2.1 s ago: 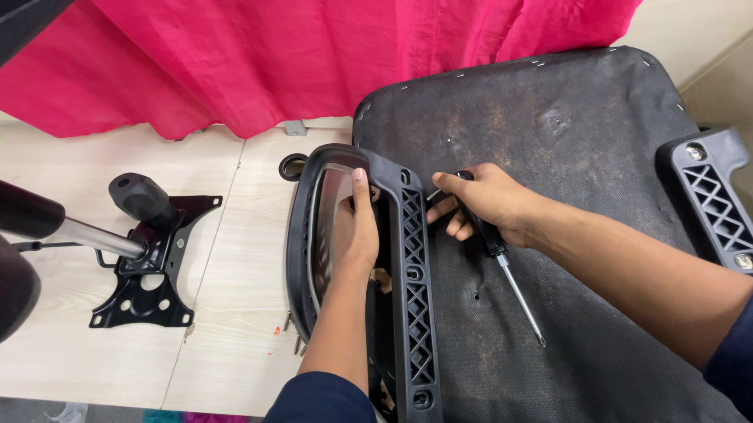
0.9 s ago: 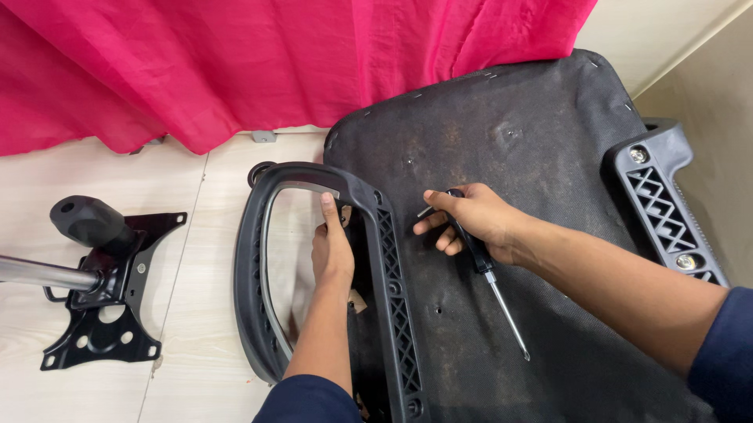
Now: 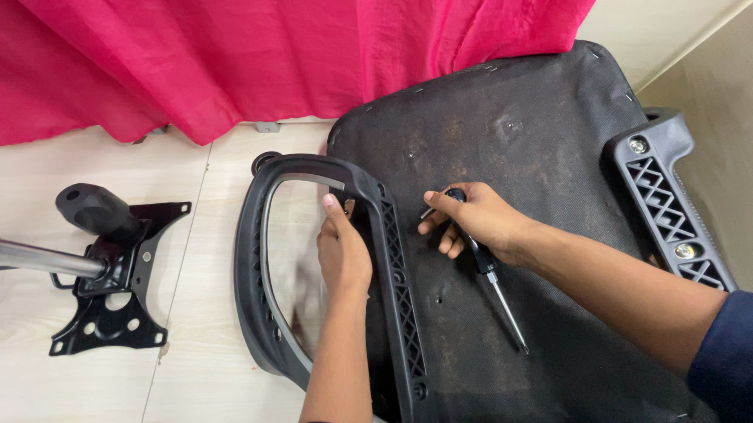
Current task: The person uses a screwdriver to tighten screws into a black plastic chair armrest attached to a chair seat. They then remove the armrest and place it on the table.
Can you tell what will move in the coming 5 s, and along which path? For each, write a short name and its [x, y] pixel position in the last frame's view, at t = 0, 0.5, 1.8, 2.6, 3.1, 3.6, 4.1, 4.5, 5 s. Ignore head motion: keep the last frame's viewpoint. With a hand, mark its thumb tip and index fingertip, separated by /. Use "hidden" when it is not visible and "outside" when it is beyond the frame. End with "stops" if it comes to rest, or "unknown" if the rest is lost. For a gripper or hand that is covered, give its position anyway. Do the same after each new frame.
black plastic loop armrest: [327, 282] [327, 288] [342, 230] [341, 218] [339, 216] [353, 223] stops
black-handled screwdriver: [486, 264] [487, 269] [488, 276] [490, 277] [489, 285] [487, 291] stops
silver screw: [427, 213] [427, 216] [427, 218] [424, 205] [424, 231] [325, 245] [274, 302] [286, 315] hidden
left hand: [328, 202]/[344, 221] [406, 258]/[373, 277] [416, 217]/[383, 204] [423, 222]/[419, 204] [425, 235]/[416, 230] [326, 260]/[325, 259] [276, 307]/[279, 311] [291, 319]/[288, 321] [299, 321]/[287, 320]
right hand: [431, 193]/[431, 210] [429, 198]/[429, 213] [429, 202]/[432, 217] [430, 203]/[433, 221] [425, 211]/[435, 236] [421, 224]/[423, 236] [420, 230]/[426, 240] stops

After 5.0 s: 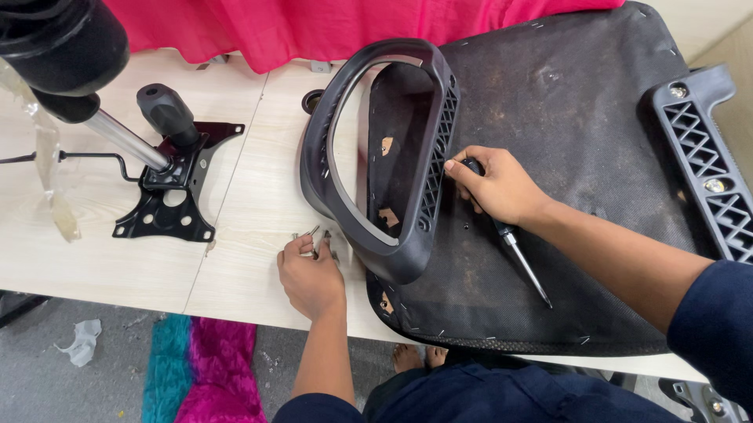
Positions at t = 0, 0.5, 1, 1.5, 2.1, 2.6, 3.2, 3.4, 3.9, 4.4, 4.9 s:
black-handled screwdriver: [506, 233] [499, 225] [565, 198] [599, 123] [605, 89] [638, 49] [650, 40] [647, 39] [652, 35] [683, 22] [680, 23]
silver screw: [679, 90] [679, 90] [679, 90] [679, 90] [679, 90] [679, 90] [679, 90] [679, 90] [686, 83] stops
left hand: [324, 246]/[313, 245] [331, 211]/[320, 194] [501, 176]/[495, 164] [588, 100]/[589, 113] [571, 66]/[568, 74] [632, 24]/[612, 30] [654, 10]/[624, 18] [650, 6]/[626, 16] [643, 20]/outside [672, 9]/outside [667, 12]/outside
right hand: [448, 165]/[451, 177] [474, 185]/[473, 154] [530, 166]/[519, 116] [601, 140]/[575, 91] [649, 122]/[712, 116] [659, 115]/[649, 133] [655, 116]/[650, 130] [648, 116]/[654, 132] [661, 111]/[655, 130] [664, 114]/[659, 131] [659, 114]/[662, 132]

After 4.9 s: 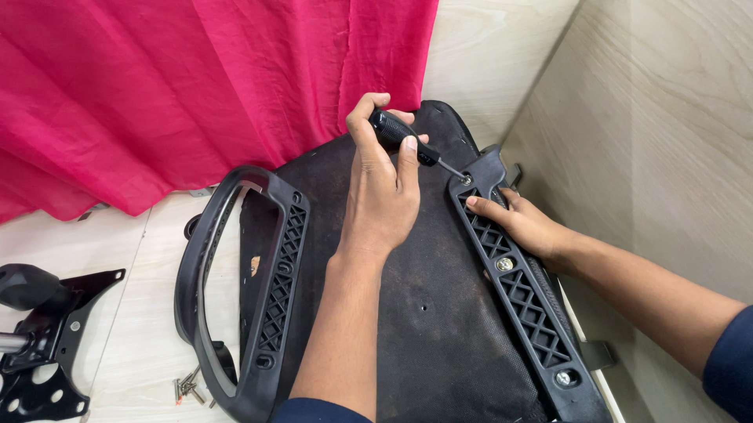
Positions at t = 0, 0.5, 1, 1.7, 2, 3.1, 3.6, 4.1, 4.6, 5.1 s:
black-handled screwdriver: [420, 148] [428, 139] [435, 138] [456, 111] [466, 102] [458, 109] [452, 125] [448, 134] [432, 140] [436, 139]
left hand: [408, 140]/[387, 98] [419, 116]/[416, 83] [433, 127]/[429, 87] [480, 86]/[442, 46] [491, 90]/[465, 21] [472, 85]/[459, 26] [477, 114]/[454, 56] [474, 124]/[459, 75] [443, 115]/[426, 86] [449, 108]/[441, 75]

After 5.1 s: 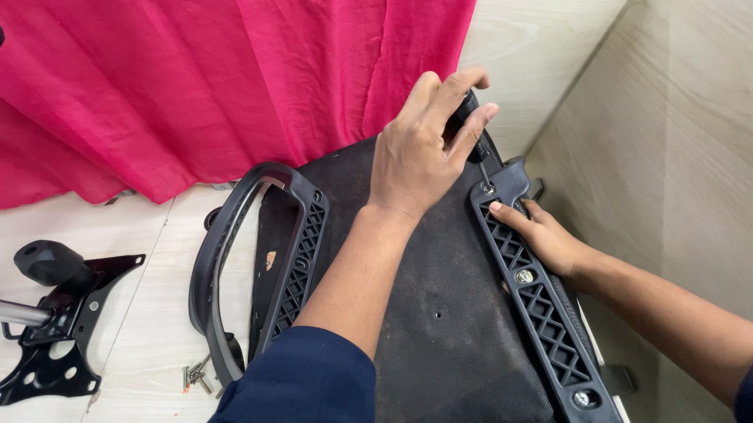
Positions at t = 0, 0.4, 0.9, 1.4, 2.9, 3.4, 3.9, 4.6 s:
left hand: [491, 110]/[484, 76] [464, 96]/[467, 57] [492, 89]/[481, 37] [491, 103]/[483, 62] [464, 107]/[454, 46] [449, 104]/[442, 53] [455, 101]/[453, 37] [466, 107]/[452, 54]

